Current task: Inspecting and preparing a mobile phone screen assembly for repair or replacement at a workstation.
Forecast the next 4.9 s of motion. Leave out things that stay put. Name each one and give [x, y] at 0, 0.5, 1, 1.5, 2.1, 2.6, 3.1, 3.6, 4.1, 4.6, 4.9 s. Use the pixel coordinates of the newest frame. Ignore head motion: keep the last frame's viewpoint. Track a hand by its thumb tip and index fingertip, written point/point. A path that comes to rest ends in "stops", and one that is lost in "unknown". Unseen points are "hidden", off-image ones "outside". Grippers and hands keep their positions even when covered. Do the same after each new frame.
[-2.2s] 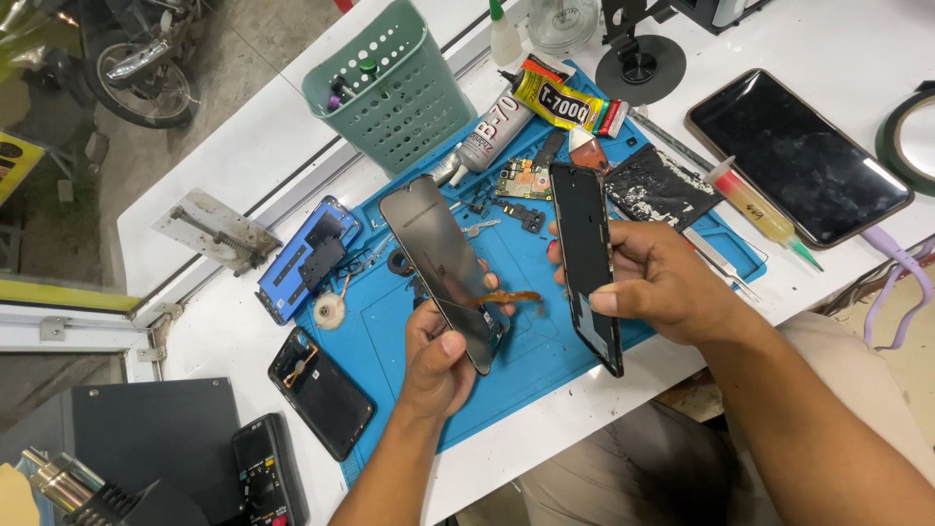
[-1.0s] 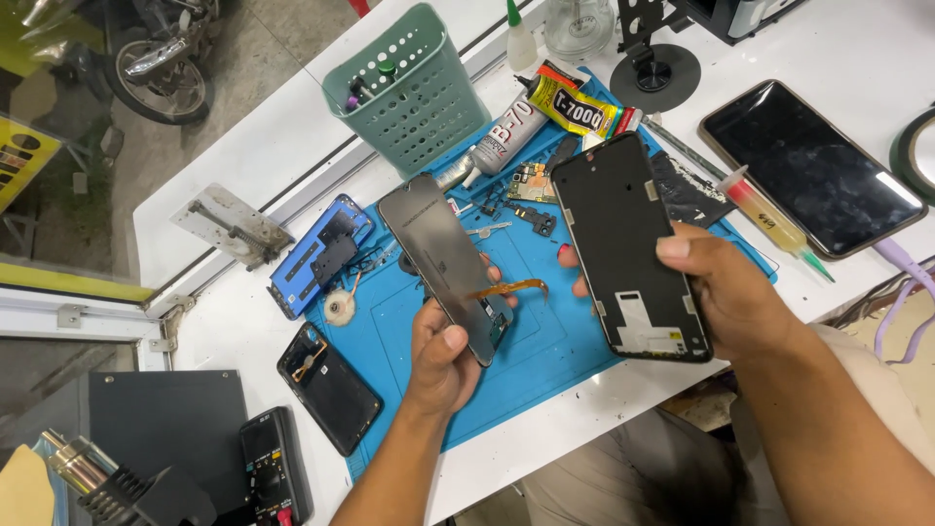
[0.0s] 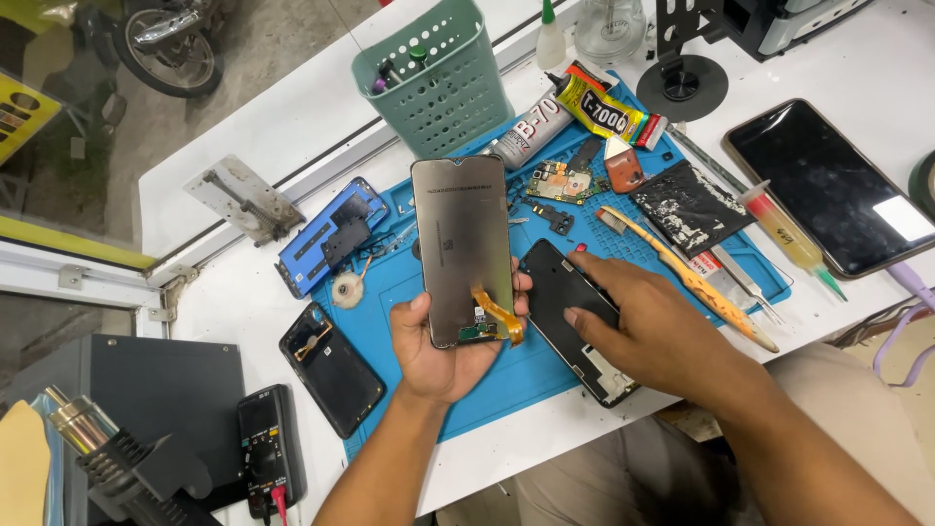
phone display panel with orange flex cable: [463, 251] [480, 258] [508, 269] [530, 280] [508, 267] [499, 264] [496, 262] [479, 256] stops
left hand: [424, 292]/[495, 248] [443, 301]/[512, 253] [474, 323]/[534, 287] [499, 334]/[529, 356] [467, 321]/[532, 286] [459, 309]/[525, 270] [458, 304]/[516, 252] [443, 297]/[504, 247] [439, 289]/[503, 249] [444, 291]/[492, 241] [450, 296]/[505, 246]
right hand: [578, 310]/[570, 251] [570, 308]/[567, 267] [579, 290]/[563, 276] [565, 303]/[566, 299] [601, 277]/[598, 285] [636, 251]/[631, 259] [679, 224]/[688, 236] [741, 201]/[750, 223] [613, 282]/[618, 286] [553, 336]/[538, 327] [557, 331]/[546, 331]

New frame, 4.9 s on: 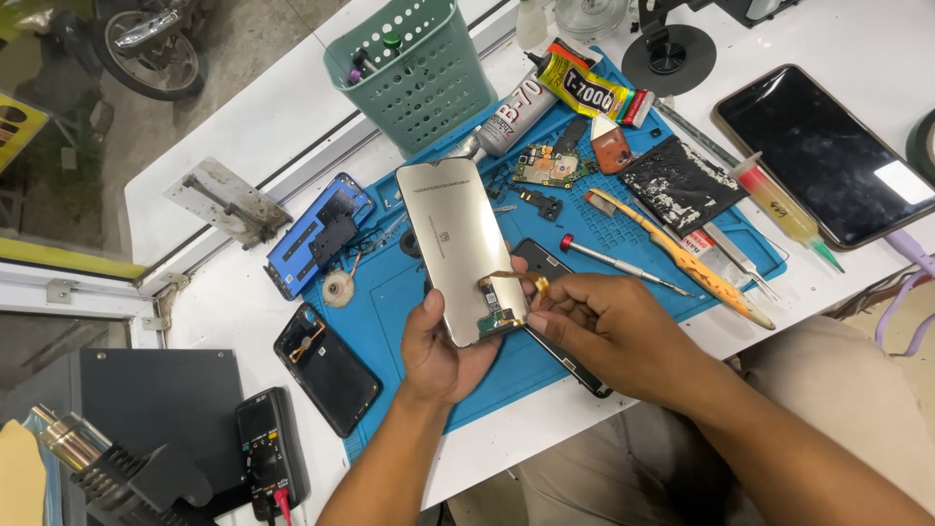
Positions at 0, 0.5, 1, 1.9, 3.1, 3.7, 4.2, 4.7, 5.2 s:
phone display panel with orange flex cable: [460, 251] [454, 254] [435, 254] [428, 253] [498, 256] [554, 298] [574, 311] stops
left hand: [432, 291]/[488, 236] [449, 306]/[495, 242] [458, 303]/[478, 238] [487, 306]/[460, 234] [451, 297]/[536, 277] [509, 348]/[572, 346] [538, 370]/[584, 341] [537, 372]/[580, 345] [543, 373]/[584, 330]
right hand: [544, 320]/[534, 320] [546, 304]/[546, 322] [552, 317]/[552, 344] [561, 460]/[582, 462] [595, 314]/[576, 311] [592, 323]/[587, 304] [571, 342]/[547, 319] [563, 334]/[546, 326] [577, 314]/[565, 322]

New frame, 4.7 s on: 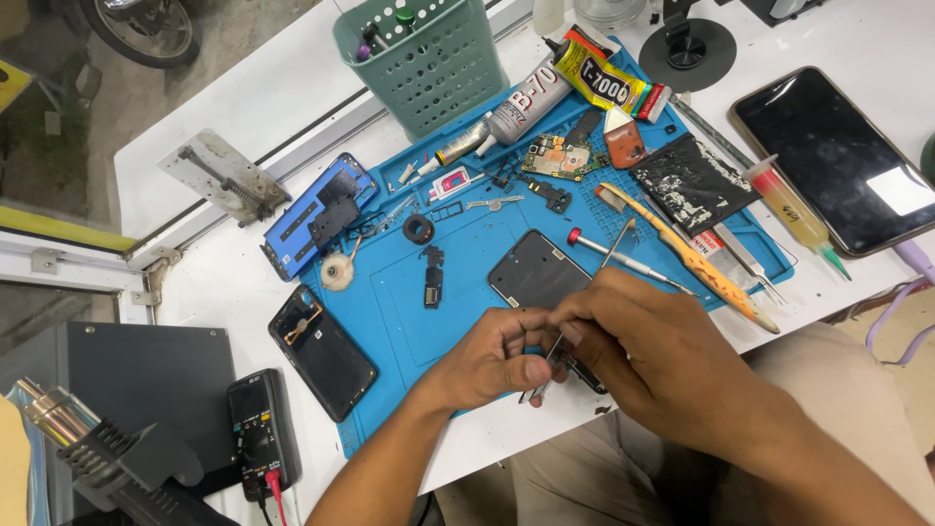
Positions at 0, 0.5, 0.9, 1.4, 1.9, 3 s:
phone display panel with orange flex cable: [583, 302] [581, 306] [579, 310] [586, 312] [591, 316] [553, 295]
left hand: [543, 368]/[584, 341] [548, 369]/[588, 327] [547, 364]/[589, 334] [544, 362]/[586, 346] [541, 362]/[584, 352] [495, 327]/[572, 328]
right hand: [573, 331]/[555, 322] [589, 312]/[575, 319] [667, 257]/[647, 268] [757, 209]/[740, 209] [861, 165]/[847, 159] [860, 178]/[855, 175]

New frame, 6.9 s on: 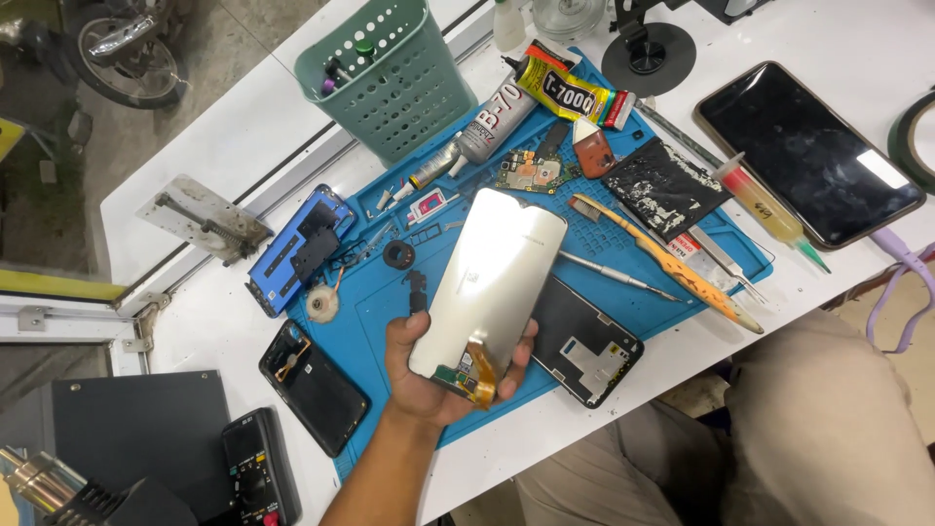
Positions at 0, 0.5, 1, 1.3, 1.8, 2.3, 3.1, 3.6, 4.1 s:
phone display panel with orange flex cable: [488, 295] [496, 305] [507, 306] [511, 306] [515, 308] [518, 315] [530, 321] stops
left hand: [422, 322]/[521, 299] [426, 330]/[525, 324] [439, 339]/[527, 302] [448, 339]/[536, 303] [450, 338]/[536, 307] [452, 337]/[537, 308] [462, 344]/[554, 326] [463, 346]/[552, 326] [465, 348]/[555, 335]

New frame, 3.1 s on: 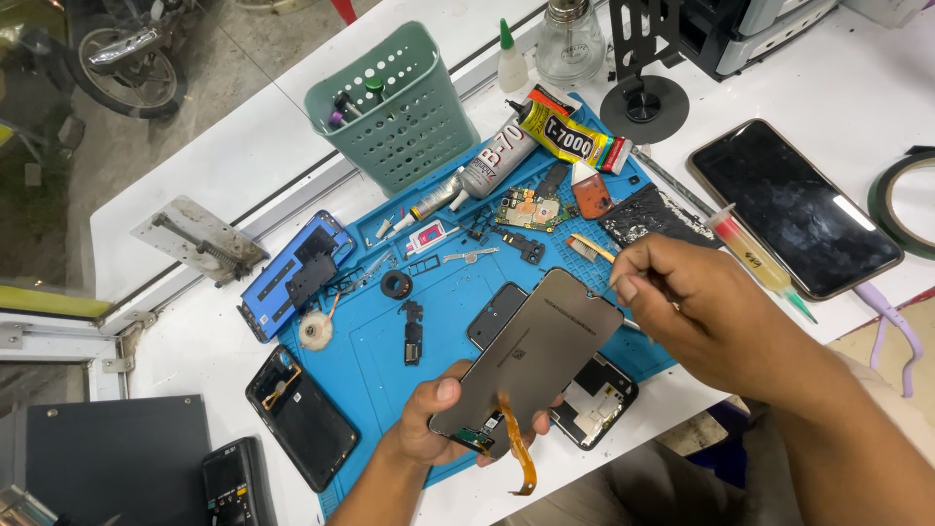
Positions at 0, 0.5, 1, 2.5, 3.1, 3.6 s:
right hand: [629, 281]/[630, 304] [633, 258]/[627, 280] [654, 254]/[642, 268] [702, 210]/[697, 213] [735, 201]/[730, 210] [678, 234]/[675, 240]

